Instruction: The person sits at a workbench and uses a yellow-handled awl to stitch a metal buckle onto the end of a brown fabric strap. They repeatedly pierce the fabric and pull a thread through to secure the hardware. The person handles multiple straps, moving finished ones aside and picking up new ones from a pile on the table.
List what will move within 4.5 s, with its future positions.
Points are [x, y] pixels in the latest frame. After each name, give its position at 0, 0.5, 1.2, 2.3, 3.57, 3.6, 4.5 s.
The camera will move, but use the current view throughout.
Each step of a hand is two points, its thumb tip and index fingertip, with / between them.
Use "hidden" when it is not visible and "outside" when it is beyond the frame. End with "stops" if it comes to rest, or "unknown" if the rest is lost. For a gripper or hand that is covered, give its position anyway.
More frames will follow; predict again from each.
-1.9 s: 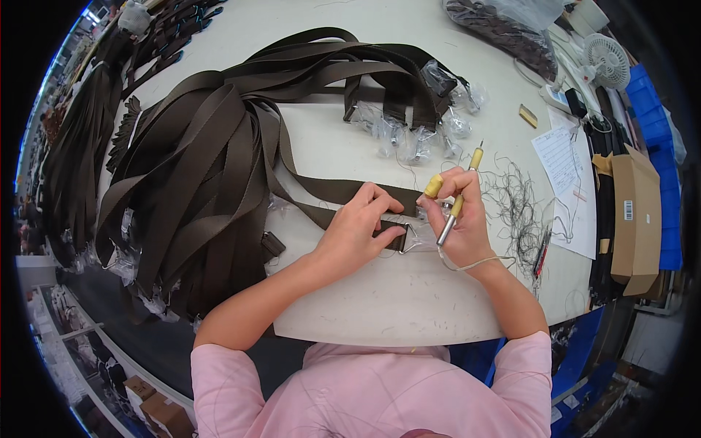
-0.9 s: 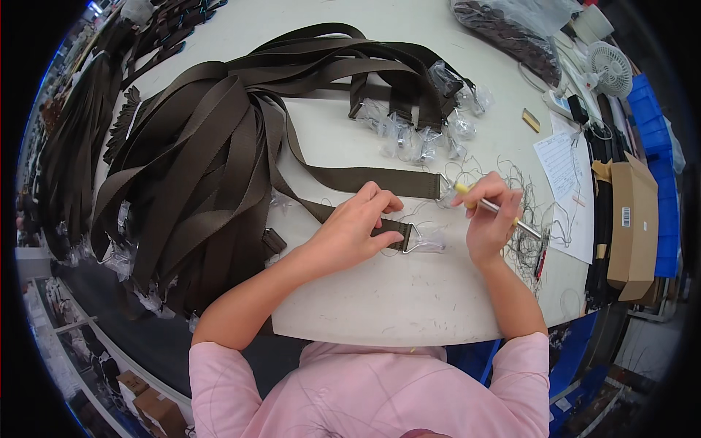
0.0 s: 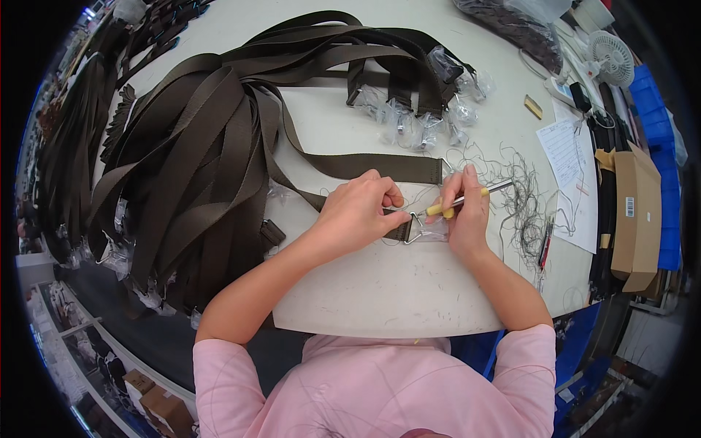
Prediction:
yellow-handled awl: [466, 198] [452, 200] [448, 199] [444, 238] [448, 209] [448, 210] [477, 199]
left hand: [401, 209]/[391, 205] [401, 204]/[389, 203] [400, 204]/[389, 203] [382, 222]/[389, 201] [403, 201]/[391, 211] [403, 200]/[392, 211] [409, 217]/[412, 191]
right hand: [472, 165]/[450, 207] [448, 172]/[430, 207] [440, 173]/[425, 205] [424, 239]/[426, 228] [447, 179]/[429, 213] [447, 179]/[429, 213] [486, 166]/[465, 201]

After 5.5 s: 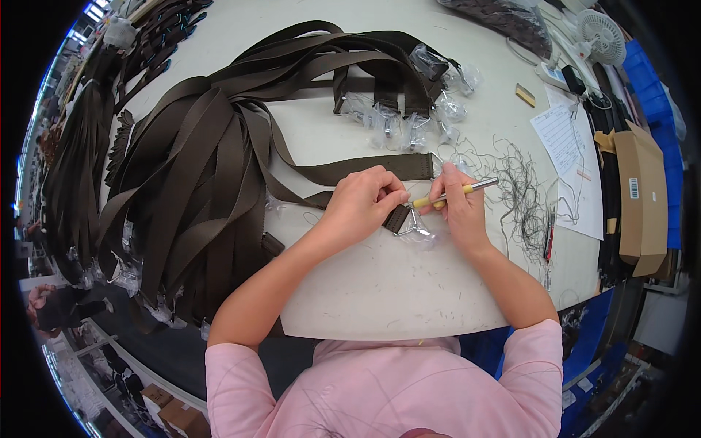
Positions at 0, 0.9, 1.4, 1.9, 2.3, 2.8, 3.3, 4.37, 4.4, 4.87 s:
yellow-handled awl: [452, 194] [443, 207] [441, 208] [441, 208] [454, 200] [458, 204] [443, 207] [426, 223] [427, 222] [420, 233]
left hand: [404, 195]/[395, 195] [380, 217]/[392, 198] [381, 217]/[392, 199] [381, 218]/[391, 198] [380, 213]/[389, 197] [388, 212]/[381, 198] [389, 217]/[379, 205] [383, 226]/[378, 213] stops
right hand: [448, 165]/[433, 197] [436, 177]/[424, 214] [432, 180]/[422, 215] [432, 179]/[422, 215] [455, 167]/[440, 203] [462, 170]/[444, 210] [440, 175]/[427, 216] [406, 234]/[416, 219] [406, 234]/[416, 220] [402, 248]/[414, 231]

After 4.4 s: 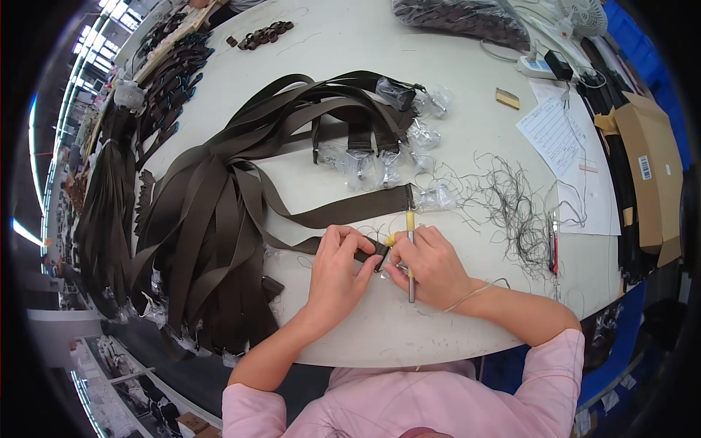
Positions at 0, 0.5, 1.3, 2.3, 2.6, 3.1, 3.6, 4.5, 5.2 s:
yellow-handled awl: [412, 254] [406, 265] [404, 272] [438, 260] [417, 254] [414, 252] [457, 213] [428, 226] [443, 222]
left hand: [373, 260]/[366, 250] [370, 257]/[366, 252] [369, 267]/[365, 261] [364, 260]/[363, 256] [367, 259]/[366, 255] [368, 259]/[367, 258] [367, 255]/[366, 255] [368, 254]/[365, 253] [338, 251]/[357, 232]
right hand: [394, 267]/[399, 254] [391, 281]/[398, 264] [390, 291]/[396, 270] [425, 264]/[408, 254] [416, 222]/[403, 262] [412, 220]/[403, 257] [462, 177]/[448, 220] [422, 197]/[418, 233] [443, 198]/[432, 221]

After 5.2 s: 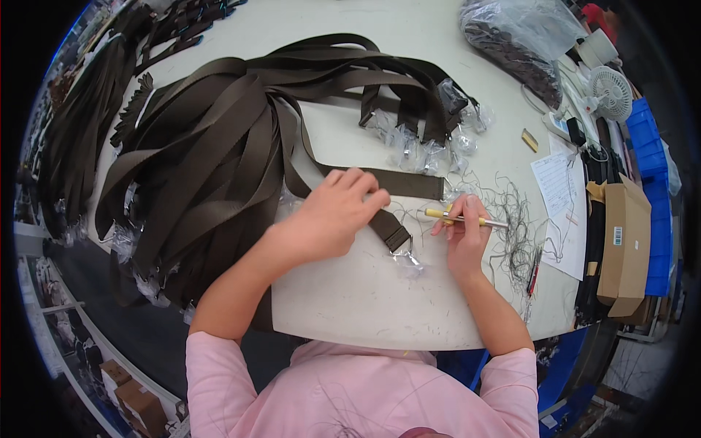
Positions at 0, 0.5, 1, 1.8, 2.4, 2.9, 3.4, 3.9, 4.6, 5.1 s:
yellow-handled awl: [464, 219] [478, 194] [438, 226] [445, 251] [459, 231] [441, 238] [435, 240] [446, 259] [454, 265] [482, 229]
brown strap with metal buckle: [309, 193] [201, 189] [250, 185] hidden hidden hidden hidden hidden hidden hidden
brown strap with metal buckle: [348, 174] [346, 176] [326, 196] [309, 194] [327, 204] [329, 203] [331, 198] [331, 199] [337, 199] [331, 200]
left hand: [355, 219]/[382, 205] [187, 269]/[221, 235] [345, 290]/[330, 229] [390, 219]/[401, 208] [396, 253]/[401, 236] [395, 239]/[392, 232] [393, 251]/[400, 239] [390, 240]/[390, 233] [407, 244]/[406, 238] [399, 237]/[397, 232]
right hand: [472, 198]/[454, 215] [457, 194]/[461, 185] [420, 239]/[429, 215] [415, 253]/[430, 256] [430, 235]/[439, 227] [418, 247]/[422, 243] [419, 255]/[419, 248] [426, 262]/[424, 259] [430, 268]/[430, 263] [501, 228]/[460, 228]

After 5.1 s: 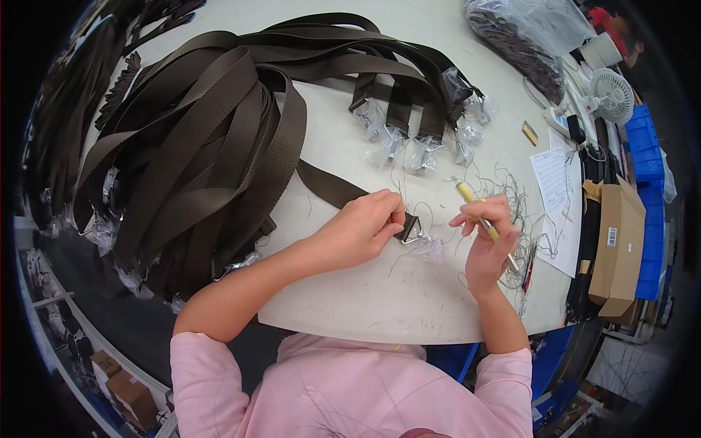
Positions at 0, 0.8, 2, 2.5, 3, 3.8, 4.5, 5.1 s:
yellow-handled awl: [486, 224] [434, 236] [428, 243] [426, 241] [424, 238] [489, 215] [455, 231] [456, 228]
left hand: [396, 228]/[394, 223] [389, 225]/[394, 215] [375, 234]/[375, 231] [385, 219]/[381, 216] [380, 224]/[382, 215] [396, 230]/[391, 225] [394, 224]/[390, 222] [394, 223]/[390, 222]
right hand: [507, 226]/[462, 222] [410, 243]/[424, 239] [402, 245]/[422, 249] [411, 249]/[418, 248] [411, 249]/[416, 246] [511, 220]/[475, 195] [450, 203]/[433, 234] [458, 199]/[436, 230]

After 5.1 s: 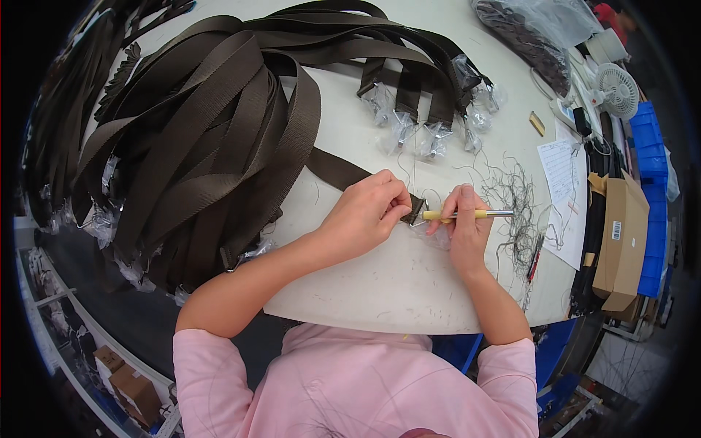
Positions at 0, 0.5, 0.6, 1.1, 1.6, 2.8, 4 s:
right hand: [467, 185]/[445, 217] [455, 183]/[439, 215] [454, 183]/[439, 216] [450, 183]/[438, 216] [455, 183]/[440, 216] [451, 181]/[434, 214] [467, 182]/[446, 204]

